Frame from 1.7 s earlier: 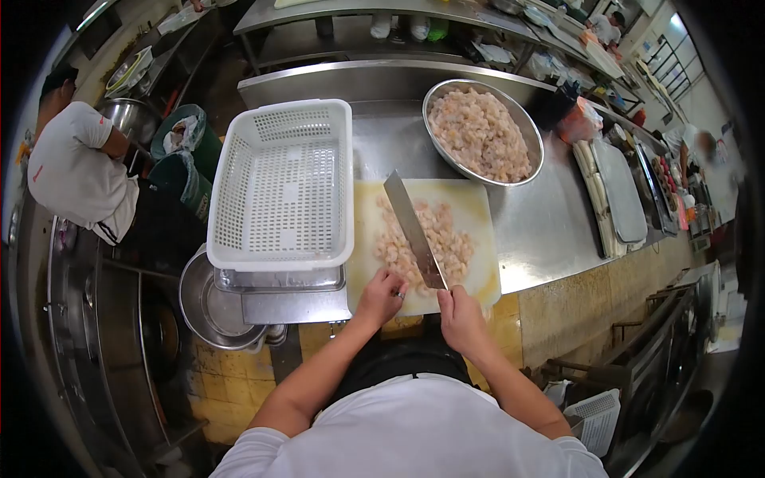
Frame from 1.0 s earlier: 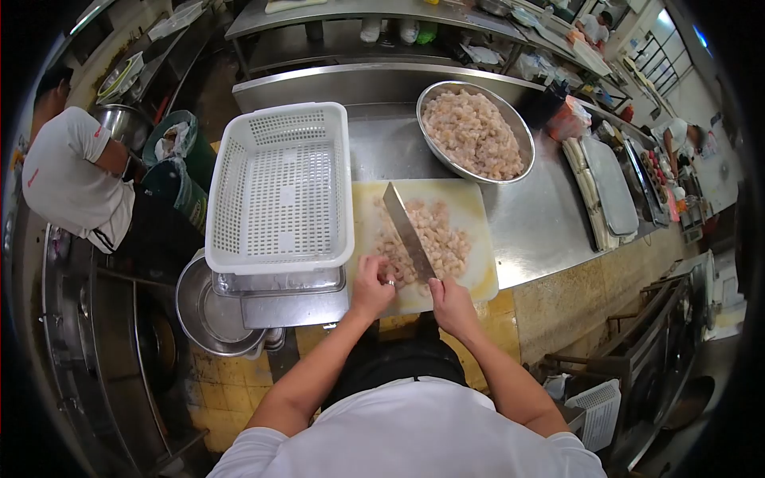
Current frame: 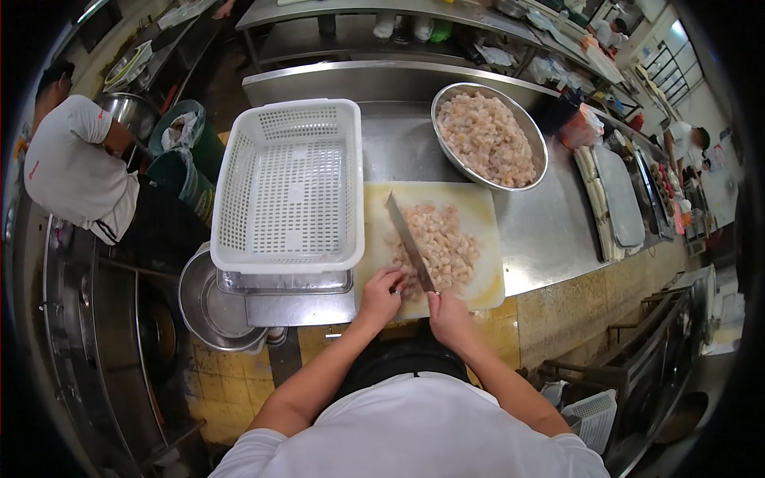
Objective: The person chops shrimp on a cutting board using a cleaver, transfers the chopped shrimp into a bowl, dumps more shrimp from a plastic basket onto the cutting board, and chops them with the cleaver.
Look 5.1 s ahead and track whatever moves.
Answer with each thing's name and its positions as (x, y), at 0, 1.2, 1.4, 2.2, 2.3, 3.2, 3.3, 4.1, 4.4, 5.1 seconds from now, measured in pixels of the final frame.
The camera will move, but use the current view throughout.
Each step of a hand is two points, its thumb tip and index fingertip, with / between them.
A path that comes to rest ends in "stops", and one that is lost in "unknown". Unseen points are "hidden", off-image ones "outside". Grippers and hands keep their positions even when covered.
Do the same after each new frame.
steel cleaver: (410, 244) (409, 225) (410, 238) (408, 241) (412, 231) (415, 224) (414, 236) (435, 229) (427, 225) (426, 220)
left hand: (402, 283)/(402, 274) (393, 279)/(391, 271) (389, 278)/(387, 270) (380, 276)/(379, 270) stops
right hand: (430, 293)/(438, 302) (430, 279)/(437, 288) (434, 283)/(441, 296) (430, 287)/(438, 298) (435, 285)/(442, 298) (442, 278)/(451, 288) (439, 280)/(448, 289) (460, 272)/(467, 283) (453, 275)/(460, 283) (454, 275)/(460, 283)

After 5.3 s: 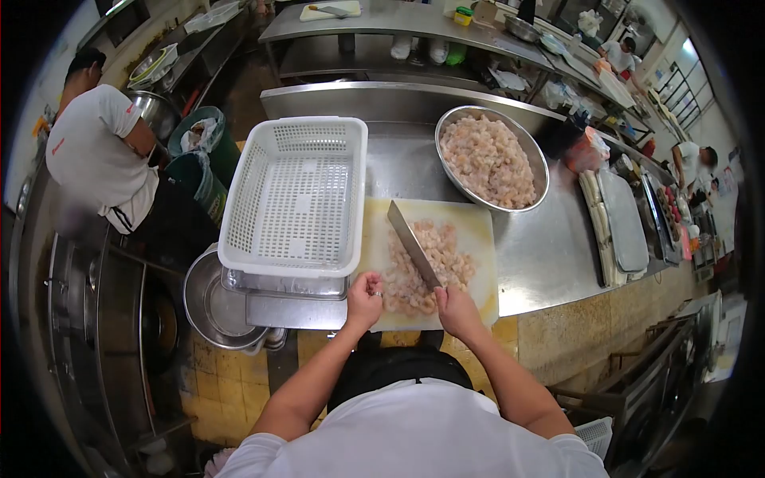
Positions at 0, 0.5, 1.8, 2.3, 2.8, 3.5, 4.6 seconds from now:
steel cleaver: (414, 246) (411, 245) (418, 249) (428, 242) (412, 266) (434, 246) (414, 250)
left hand: (379, 283)/(378, 277) (377, 285)/(377, 279) (386, 295)/(382, 283) (402, 309)/(400, 295) (394, 308)/(396, 298) (404, 306)/(409, 295) (389, 297)/(387, 292)
right hand: (438, 287)/(446, 296) (434, 289)/(442, 298) (440, 294)/(447, 305) (447, 296)/(454, 307) (432, 316)/(440, 325) (451, 294)/(457, 306) (427, 306)/(435, 317)

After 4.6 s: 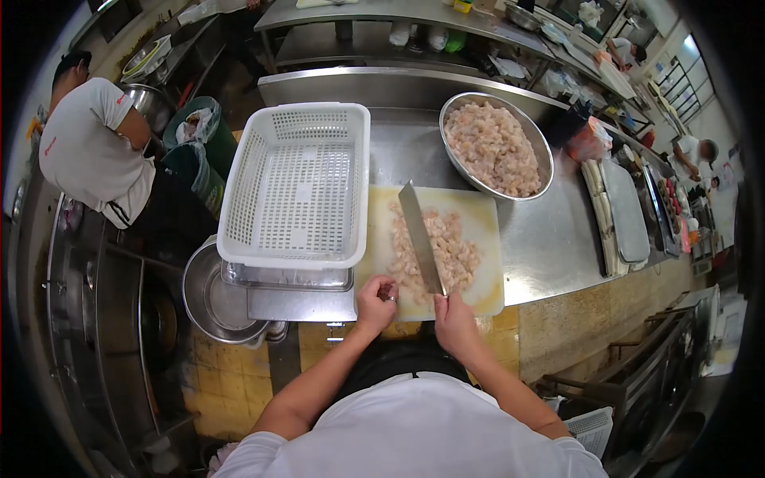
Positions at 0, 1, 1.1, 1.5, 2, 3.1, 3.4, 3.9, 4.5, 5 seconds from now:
steel cleaver: (421, 239) (423, 238) (424, 238) (426, 238) (434, 222) (448, 227) (446, 233) (463, 222) (431, 235) (425, 232)
right hand: (435, 296)/(443, 307) (438, 284)/(446, 296) (441, 284)/(450, 294) (446, 284)/(453, 294) (453, 276)/(459, 290) (468, 274)/(474, 286) (463, 275)/(470, 285) (477, 271)/(483, 283) (447, 280)/(454, 289) (445, 280)/(452, 291)

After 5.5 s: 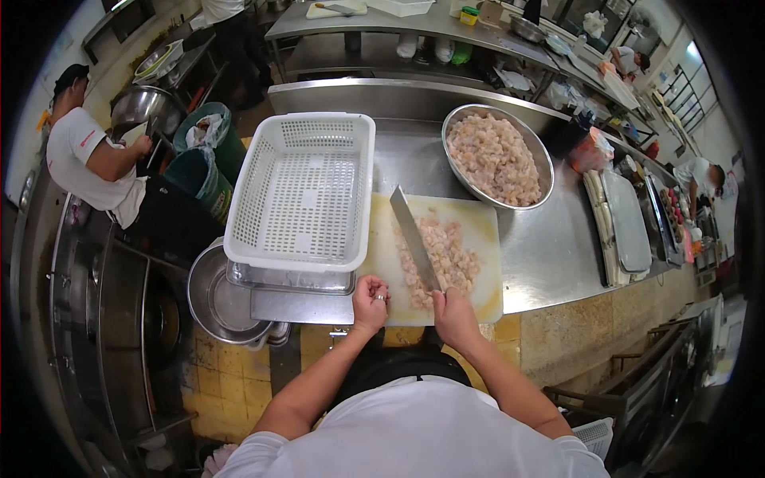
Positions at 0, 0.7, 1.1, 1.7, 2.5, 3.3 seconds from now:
steel cleaver: (415, 240) (425, 255) (423, 258) (412, 255) (422, 250) (446, 237)
right hand: (435, 292)/(443, 302) (446, 309)/(453, 318) (445, 313)/(454, 322) (430, 301)/(439, 313) (437, 304)/(444, 316) (464, 290)/(470, 303)

